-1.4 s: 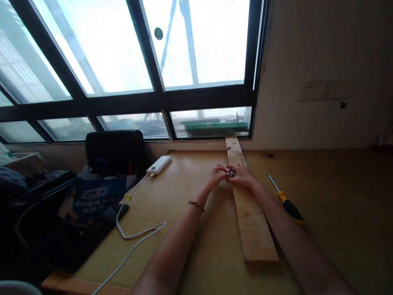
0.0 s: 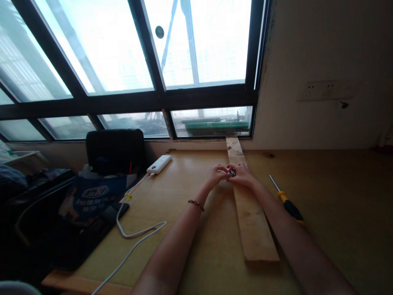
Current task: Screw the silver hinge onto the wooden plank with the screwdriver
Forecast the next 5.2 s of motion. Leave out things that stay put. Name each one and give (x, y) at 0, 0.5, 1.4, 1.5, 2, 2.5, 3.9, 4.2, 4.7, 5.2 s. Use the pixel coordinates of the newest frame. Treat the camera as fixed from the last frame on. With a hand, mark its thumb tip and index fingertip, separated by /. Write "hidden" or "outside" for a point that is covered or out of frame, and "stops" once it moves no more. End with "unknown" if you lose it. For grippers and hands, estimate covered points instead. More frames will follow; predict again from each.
left hand: (229, 175)/(228, 173) (229, 175)/(228, 172) (228, 173)/(227, 171) (229, 173)/(228, 172) (216, 161)/(213, 161) (219, 168)/(220, 174) (230, 172)/(228, 176) (230, 172)/(228, 175) (214, 167)/(215, 172) (229, 168)/(227, 166)

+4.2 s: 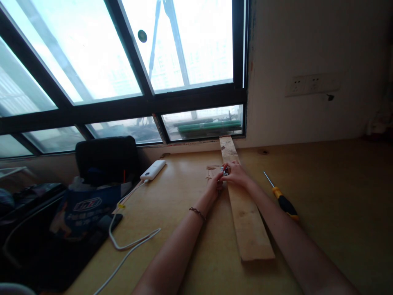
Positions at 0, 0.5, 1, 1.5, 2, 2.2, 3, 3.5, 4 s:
left hand: (224, 173)/(222, 176) (208, 169)/(209, 174) (223, 168)/(221, 167) (221, 169)/(222, 169) (220, 164)/(218, 163) (221, 170)/(220, 167) (221, 170)/(221, 170) stops

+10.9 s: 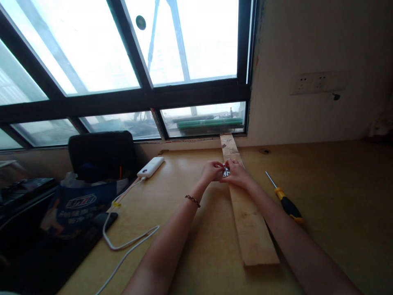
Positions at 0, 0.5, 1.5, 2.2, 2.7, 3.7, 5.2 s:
yellow and black screwdriver: (284, 198) (284, 198) (284, 198) (284, 198) (284, 198) (284, 198) (274, 188)
small square wood piece: hidden (214, 175) (214, 175) (214, 175) (215, 175) (187, 176) (182, 178)
small metal screw: hidden (198, 164) (193, 175) hidden hidden (195, 176) (195, 176)
left hand: (225, 168)/(223, 167) (201, 167)/(200, 168) (191, 180)/(194, 167) (197, 179)/(197, 175) (211, 174)/(209, 185) (186, 177)/(184, 174) (230, 169)/(232, 175)
right hand: (221, 182)/(225, 166) (221, 182)/(225, 166) (221, 182)/(224, 167) (221, 182)/(224, 167) (220, 181)/(224, 167) (220, 180)/(222, 164) (274, 181)/(270, 177)

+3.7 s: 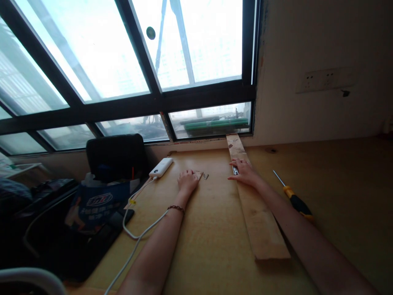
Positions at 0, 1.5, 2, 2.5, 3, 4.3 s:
yellow and black screwdriver: (293, 197) (285, 186) (267, 143) (277, 131) (261, 140) (255, 143)
left hand: (195, 176)/(193, 174) (238, 167)/(240, 173) stops
right hand: (229, 179)/(230, 163) (283, 179)/(279, 175) (262, 138)/(257, 133) (268, 132)/(268, 130) (249, 142)/(252, 147) (246, 146)/(249, 151)

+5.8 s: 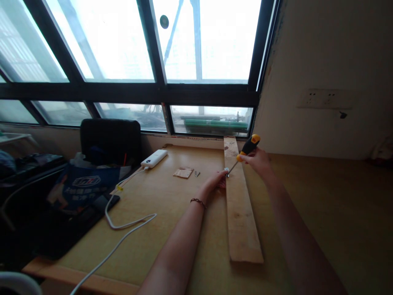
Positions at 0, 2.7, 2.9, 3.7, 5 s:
yellow and black screwdriver: (245, 152) (279, 206) stops
left hand: (229, 170)/(229, 179) (228, 171)/(228, 177) (229, 171)/(226, 173) (228, 171)/(228, 169) (219, 165)/(217, 162)
right hand: (239, 156)/(244, 152) (234, 176)/(226, 176) stops

